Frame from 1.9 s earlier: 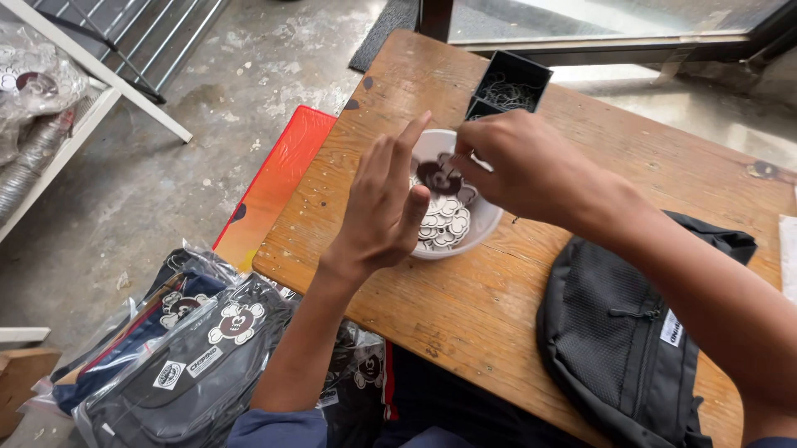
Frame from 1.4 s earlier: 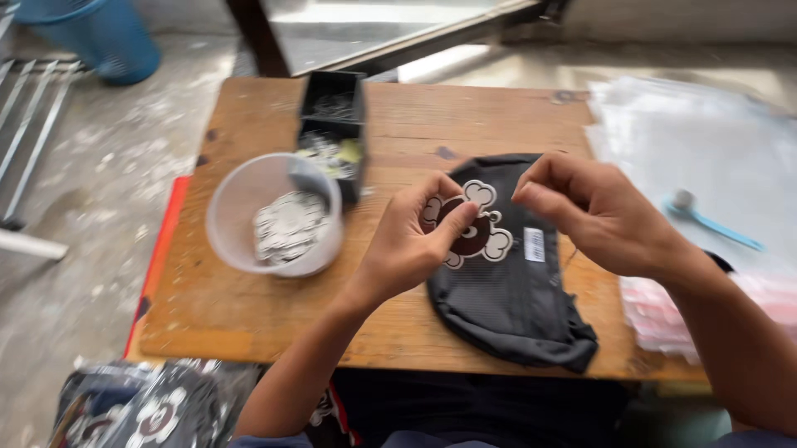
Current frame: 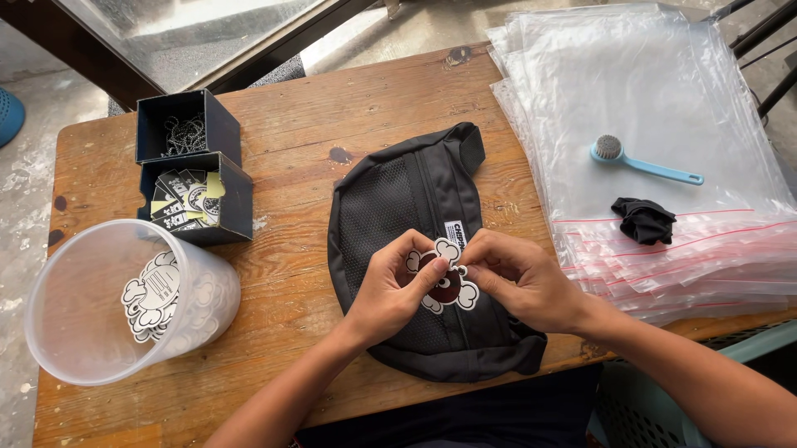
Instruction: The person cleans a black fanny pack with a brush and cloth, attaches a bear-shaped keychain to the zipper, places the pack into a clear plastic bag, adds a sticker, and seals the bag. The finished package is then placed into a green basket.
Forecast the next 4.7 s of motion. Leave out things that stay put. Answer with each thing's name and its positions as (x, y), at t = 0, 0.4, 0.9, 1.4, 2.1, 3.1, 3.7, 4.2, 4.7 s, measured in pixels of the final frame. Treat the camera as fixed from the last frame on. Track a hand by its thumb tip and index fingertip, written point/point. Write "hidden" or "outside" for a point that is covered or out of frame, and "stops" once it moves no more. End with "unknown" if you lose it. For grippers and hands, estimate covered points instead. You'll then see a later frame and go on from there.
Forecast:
bear-shaped keychain tag: (442, 277) (439, 274) (438, 276) (438, 279) (447, 309) (461, 306) (457, 304) (460, 304) (449, 300)
silver ball chain: (462, 268) (461, 265) (461, 266) (465, 271) (492, 302) (500, 281) (511, 285) (510, 284) (503, 287)
left hand: (450, 261)/(448, 262) (450, 260)/(448, 259) (446, 258)/(442, 259) (451, 268)/(448, 268) (458, 299)/(447, 283) (496, 289)/(499, 286) (510, 293)/(512, 285) (507, 285)/(508, 283) (500, 287)/(501, 286)
right hand: (468, 265)/(454, 267) (471, 265)/(452, 259) (473, 267)/(467, 245) (476, 260)/(468, 260) (510, 281)/(508, 282) (508, 277)/(506, 273) (512, 282)/(517, 271) (522, 282)/(522, 268) (511, 314)/(515, 310)

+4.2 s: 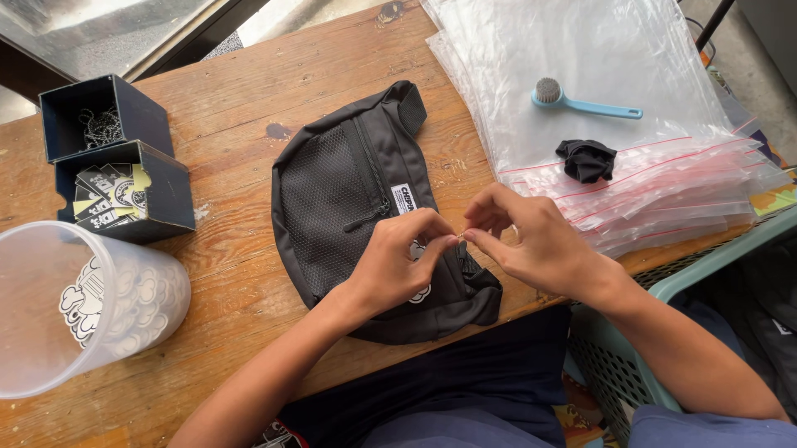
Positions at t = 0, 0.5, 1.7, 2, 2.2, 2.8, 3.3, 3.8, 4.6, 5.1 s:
bear-shaped keychain tag: (408, 264) (399, 261) (379, 256) (379, 256) (379, 256) (379, 256) (379, 256) (379, 256) (379, 256) (414, 269)
silver ball chain: (460, 238) (457, 243) (470, 256) (455, 255) (454, 256) (464, 259) (461, 254) (448, 256) (470, 264) (453, 263)
left hand: (456, 239)/(456, 237) (451, 243)/(451, 241) (465, 258)/(460, 261) (467, 258)/(466, 259) (467, 255)/(461, 261) (465, 256)/(460, 265) (467, 261)/(470, 258) (467, 262)/(464, 260) (462, 251)/(466, 231) (424, 271)/(435, 243)
right hand: (472, 235)/(469, 220) (470, 269)/(472, 264) (484, 247)/(486, 247) (485, 247)/(487, 248) (485, 246)/(487, 247) (486, 246)/(488, 250) (478, 244)/(475, 245) (474, 262)/(489, 241) (485, 250)/(488, 263) (476, 250)/(471, 253)

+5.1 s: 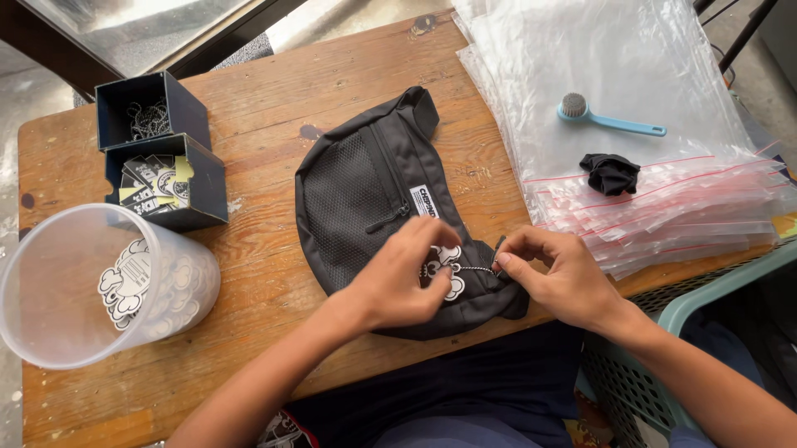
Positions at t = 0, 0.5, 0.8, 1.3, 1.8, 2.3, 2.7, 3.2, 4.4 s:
bear-shaped keychain tag: (438, 271) (448, 278) (454, 275) stops
left hand: (449, 274)/(460, 247) (473, 259)/(480, 255) (478, 256)/(485, 254) (475, 258)/(475, 261) (477, 265)/(473, 268) (476, 265)/(476, 265) (477, 262)/(486, 261) (469, 257)/(471, 261) (476, 266)/(478, 269)
right hand: (498, 257)/(494, 260) (492, 254)/(484, 239) (490, 249)/(483, 240) (484, 260)/(477, 259) (490, 258)/(478, 263) (485, 260)/(489, 264) (484, 260)/(480, 257) (491, 258)/(489, 262) (487, 258)/(486, 273)

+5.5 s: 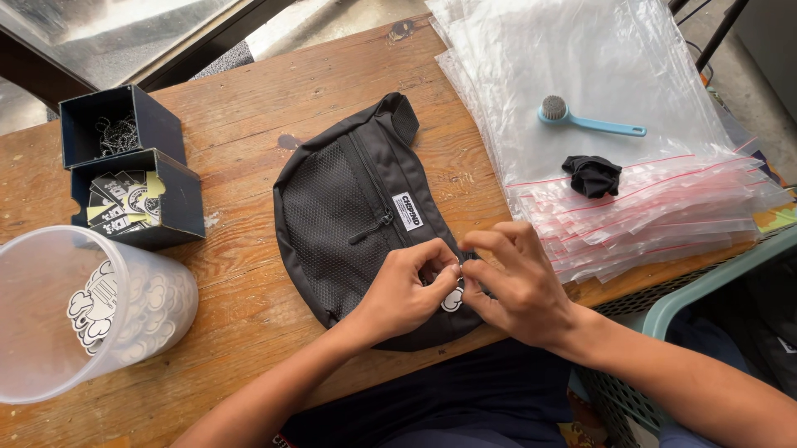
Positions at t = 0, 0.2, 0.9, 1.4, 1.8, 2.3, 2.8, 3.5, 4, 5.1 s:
black fanny pack: (369, 221) (369, 221) (369, 221) (369, 221) (369, 221) (369, 221) (369, 221) (369, 234) (580, 247) (717, 395)
bear-shaped keychain tag: (442, 285) (443, 285) (443, 284) (443, 286) (443, 283) (443, 283) (421, 278) (401, 286) (465, 255) (661, 367)
silver ball chain: (460, 270) (459, 270) (461, 270) (460, 267) (462, 271) (464, 271) (459, 272) (441, 291) (436, 302) (768, 382)
left hand: (458, 269)/(455, 278) (457, 267)/(454, 274) (457, 267)/(458, 271) (456, 262)/(455, 269) (453, 261)/(454, 268) (453, 265)/(453, 269) (450, 291)/(454, 266) (408, 359)/(408, 325) (407, 281)/(414, 266) (728, 327)/(730, 313)
right hand: (470, 265)/(466, 274) (472, 263)/(467, 276) (466, 265)/(463, 270) (467, 264)/(465, 270) (474, 262)/(473, 266) (474, 268)/(476, 269) (464, 258)/(469, 255) (363, 132)/(380, 114) (724, 216)/(763, 258) (775, 377)/outside

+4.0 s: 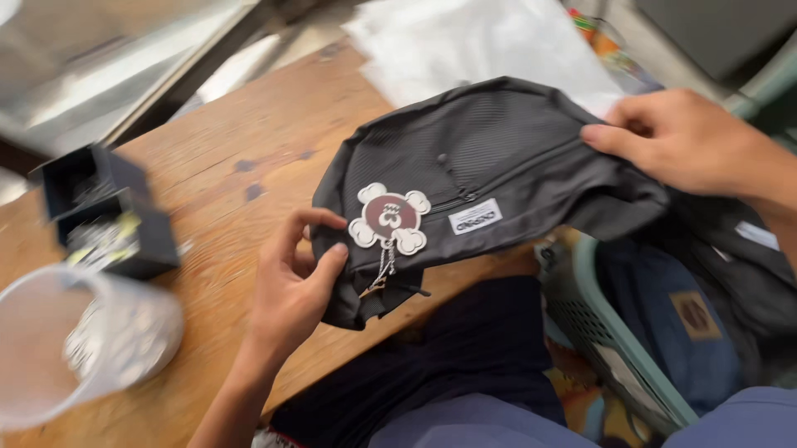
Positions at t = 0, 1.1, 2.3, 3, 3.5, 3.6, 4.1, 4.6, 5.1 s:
black fanny pack: (479, 187) (655, 292) (655, 292) (655, 292) hidden hidden hidden hidden hidden
bear-shaped keychain tag: (390, 218) (612, 286) (612, 286) (612, 286) hidden hidden hidden hidden hidden
silver ball chain: (382, 268) (652, 253) hidden hidden hidden hidden hidden hidden hidden
crumpled black cloth: (492, 131) (492, 131) (495, 97) (500, 87) (353, 173) (305, 212) (283, 296) (278, 274) (198, 154)
clear zip plastic bag: (486, 44) (486, 44) (468, 69) (382, 119) (292, 202) (288, 208) (308, 204) stops
blue-handled brush: (476, 91) (476, 91) (476, 91) (486, 82) (493, 91) stops
left hand: (343, 249)/(344, 234) (611, 219)/(614, 209) (427, 145)/(432, 144) (365, 187)/(375, 186) (280, 288)/(291, 275) (251, 263)/(249, 247) (251, 259)/(242, 225) (307, 303)/(227, 227) (309, 299)/(238, 230)
right hand: (585, 133)/(623, 158) (690, 261)/(723, 266) (492, 106)/(492, 88) (496, 95)/(511, 84) (362, 181)/(348, 161) (310, 217)/(289, 197) (295, 294)/(275, 294) (282, 273)/(264, 268) (195, 152)/(197, 143)

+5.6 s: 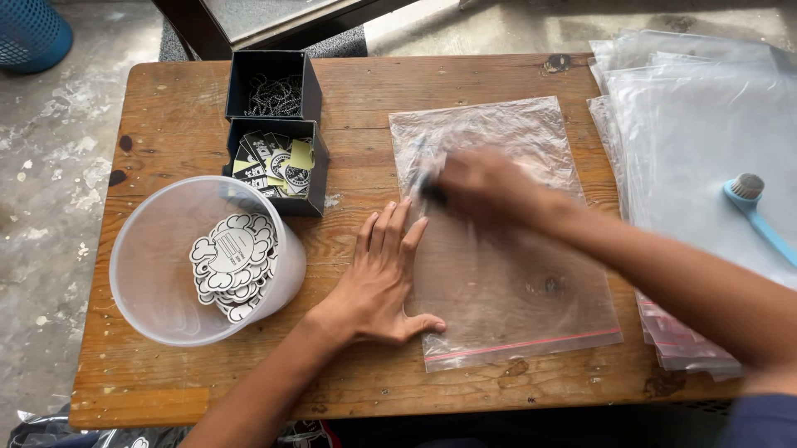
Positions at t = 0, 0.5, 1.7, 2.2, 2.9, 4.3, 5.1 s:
crumpled black cloth: (433, 187) (444, 297) (517, 170) (572, 209) (499, 327) (412, 247) (395, 159)
left hand: (445, 334)/(426, 221) (453, 333)/(434, 237) (451, 340)/(451, 261) (452, 352)/(456, 270) (453, 354)/(470, 283) (399, 249)/(439, 210) (444, 319)/(409, 202)
right hand: (444, 186)/(441, 178) (451, 286)/(429, 274) (535, 185)/(532, 172) (569, 227)/(575, 219) (522, 339)/(514, 319) (422, 276)/(408, 262) (410, 164)/(407, 154)

